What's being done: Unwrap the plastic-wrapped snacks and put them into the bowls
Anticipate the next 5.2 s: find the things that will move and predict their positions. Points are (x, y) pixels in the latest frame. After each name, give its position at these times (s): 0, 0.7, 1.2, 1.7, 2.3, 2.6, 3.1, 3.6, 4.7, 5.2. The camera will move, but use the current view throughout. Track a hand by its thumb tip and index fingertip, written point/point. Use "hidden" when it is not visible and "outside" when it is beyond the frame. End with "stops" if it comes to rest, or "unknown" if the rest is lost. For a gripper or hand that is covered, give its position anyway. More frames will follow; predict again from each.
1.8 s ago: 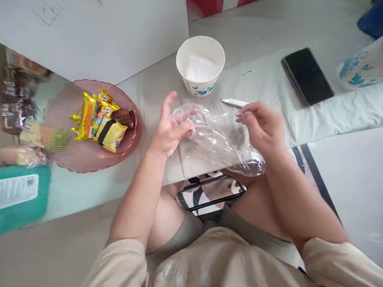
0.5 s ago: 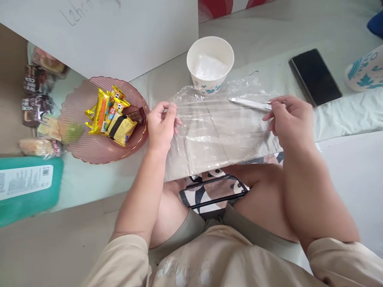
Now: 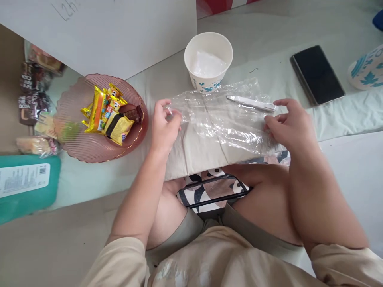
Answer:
clear plastic wrap sheet: (221, 118) (230, 124) (209, 137) (212, 139) (212, 132) (214, 138) (217, 138) (216, 142) (225, 139) (207, 125)
left hand: (182, 113)/(173, 105) (191, 140)/(189, 142) (166, 143)/(162, 146) (170, 142)/(164, 145) (170, 152)/(169, 156) (169, 136)/(170, 142) (171, 135)/(168, 144) (175, 150)/(172, 160) (199, 170)/(212, 155) (190, 170)/(192, 144)
right hand: (266, 122)/(271, 106) (283, 112)/(282, 101) (252, 146)/(238, 129) (255, 141)/(253, 145) (255, 141)/(255, 144) (245, 169)/(243, 146) (251, 128)/(248, 148) (253, 123)/(250, 128) (250, 121)/(250, 110) (210, 172)/(202, 154)

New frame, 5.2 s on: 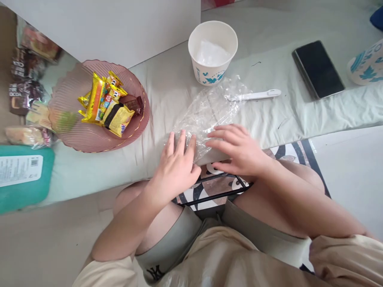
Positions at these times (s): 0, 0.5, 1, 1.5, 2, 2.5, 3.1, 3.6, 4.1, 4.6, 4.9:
clear plastic wrap sheet: (209, 116) (223, 128) (223, 131) (217, 131) (211, 142) (208, 117) (209, 119) (209, 121) (209, 119) (209, 123) (201, 117)
left hand: (191, 163)/(193, 136) (201, 172)/(206, 144) (197, 138)/(201, 140) (202, 156)/(203, 142) (190, 143)/(197, 143) (193, 143)/(195, 149) (190, 130)/(192, 130) (188, 127)/(188, 114) (195, 127)/(209, 121) (188, 135)/(198, 113) (182, 131)/(190, 106)
right hand: (212, 163)/(205, 145) (207, 163)/(206, 166) (231, 161)/(227, 142) (227, 146)/(223, 143) (224, 152)/(227, 151) (225, 130)/(220, 139) (227, 121)/(229, 107) (228, 124)/(229, 105) (222, 132)/(208, 131) (230, 130)/(219, 120) (218, 136)/(214, 137)

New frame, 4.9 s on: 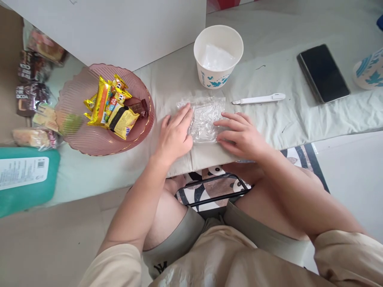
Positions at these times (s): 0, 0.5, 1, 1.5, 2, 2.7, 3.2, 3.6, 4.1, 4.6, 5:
clear plastic wrap sheet: (205, 120) (208, 122) (210, 126) (212, 131) (214, 135) (227, 126) (214, 130) (207, 111) (238, 27) (229, 42) (223, 51)
left hand: (186, 134)/(195, 109) (195, 136)/(203, 130) (196, 129)/(194, 115) (194, 131)/(197, 123) (198, 135)/(206, 124) (220, 132)/(220, 128) (204, 118)/(202, 120) (204, 116)/(192, 98) (202, 111)/(199, 113) (202, 118)/(200, 123) (45, 136)/(30, 128)
right hand: (222, 140)/(218, 140) (227, 145)/(222, 128) (225, 128)/(224, 115) (232, 126)/(231, 107) (230, 134)/(220, 117) (215, 138)/(217, 137) (220, 117)/(216, 119) (203, 117)/(210, 103) (230, 50)/(237, 49) (202, 70)/(213, 67) (185, 77)/(176, 74)

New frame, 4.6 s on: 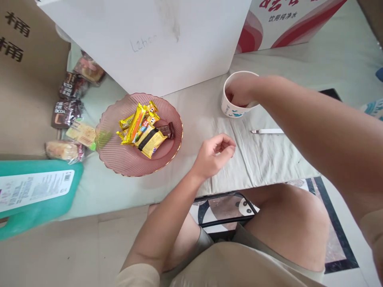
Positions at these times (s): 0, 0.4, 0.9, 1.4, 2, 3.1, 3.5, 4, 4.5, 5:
clear plastic wrap sheet: (260, 87) (252, 90) (245, 94) stops
green-edged cracker packet: (87, 135) (87, 135) hidden hidden (170, 107) (217, 128) (233, 132) (233, 132) (229, 129) (218, 123)
clear plastic wrap sheet: hidden hidden hidden hidden (162, 119) (225, 127) (242, 129) (242, 130) (237, 127) (226, 122)
white utility knife: (269, 131) (269, 131) (269, 131) (269, 131) (269, 131) (283, 124) (297, 137) (273, 149) (254, 149) (263, 154)
left hand: (235, 149)/(233, 153) (93, 156)/(84, 149) unknown
right hand: (223, 97)/(235, 97) (221, 112)/(211, 107) (106, 136)/(105, 141) (121, 154)/(122, 159) (236, 153)/(239, 143) (275, 127)/(272, 124) (271, 142)/(262, 129) (257, 139)/(249, 153) (239, 141)/(244, 160) (252, 153)/(265, 169)

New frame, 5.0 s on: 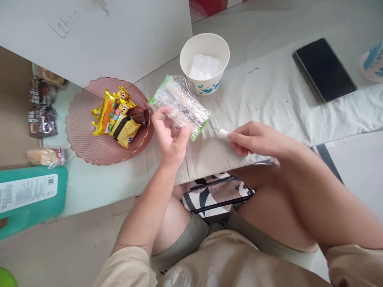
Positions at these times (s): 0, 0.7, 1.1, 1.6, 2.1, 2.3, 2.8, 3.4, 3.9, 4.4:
green-edged cracker packet: (180, 108) (193, 124) (209, 135) (213, 134) (217, 130) (215, 131) (216, 132) (216, 132) (215, 134) (219, 133)
clear plastic wrap sheet: (181, 105) (192, 118) (209, 135) (214, 132) (217, 127) (215, 129) (216, 144) (216, 153) stops
white utility knife: (226, 135) (250, 100) (258, 100) stops
left hand: (190, 128)/(168, 111) (192, 124)/(169, 109) (189, 128)/(179, 145) (177, 131)/(176, 118) (184, 129)/(186, 124) (185, 128)/(186, 130) (187, 164)/(188, 171) (182, 143)/(176, 121) (181, 149)/(188, 124) (188, 141)/(204, 126)
right hand: (223, 136)/(237, 151) (256, 104)/(252, 98) (229, 135)/(212, 122) (251, 117)/(245, 124) (253, 116)/(246, 97) (245, 119)/(238, 119) (251, 144)/(243, 145) (244, 130)/(236, 111) (221, 143)/(212, 124) (221, 142)/(214, 125)

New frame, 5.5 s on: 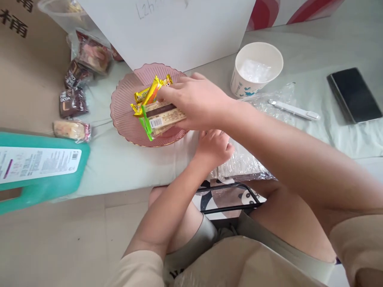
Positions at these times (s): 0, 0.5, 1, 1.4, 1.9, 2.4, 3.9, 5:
clear plastic wrap sheet: (242, 140) (247, 133) (248, 133) (269, 140) (269, 158) (262, 157) (268, 143) (261, 144)
left hand: (225, 144)/(227, 139) (224, 140)/(234, 123) (244, 185)/(247, 169) (229, 169)/(233, 164) (234, 121)/(232, 114) (229, 124)/(233, 122) (223, 156)/(220, 162) (220, 150)/(215, 163)
right hand: (173, 119)/(160, 103) (266, 156)/(261, 144) (291, 170)/(291, 173) (333, 142)/(346, 148) (296, 171)/(280, 164) (289, 170)/(270, 162) (319, 142)/(319, 135) (335, 132)/(324, 133)

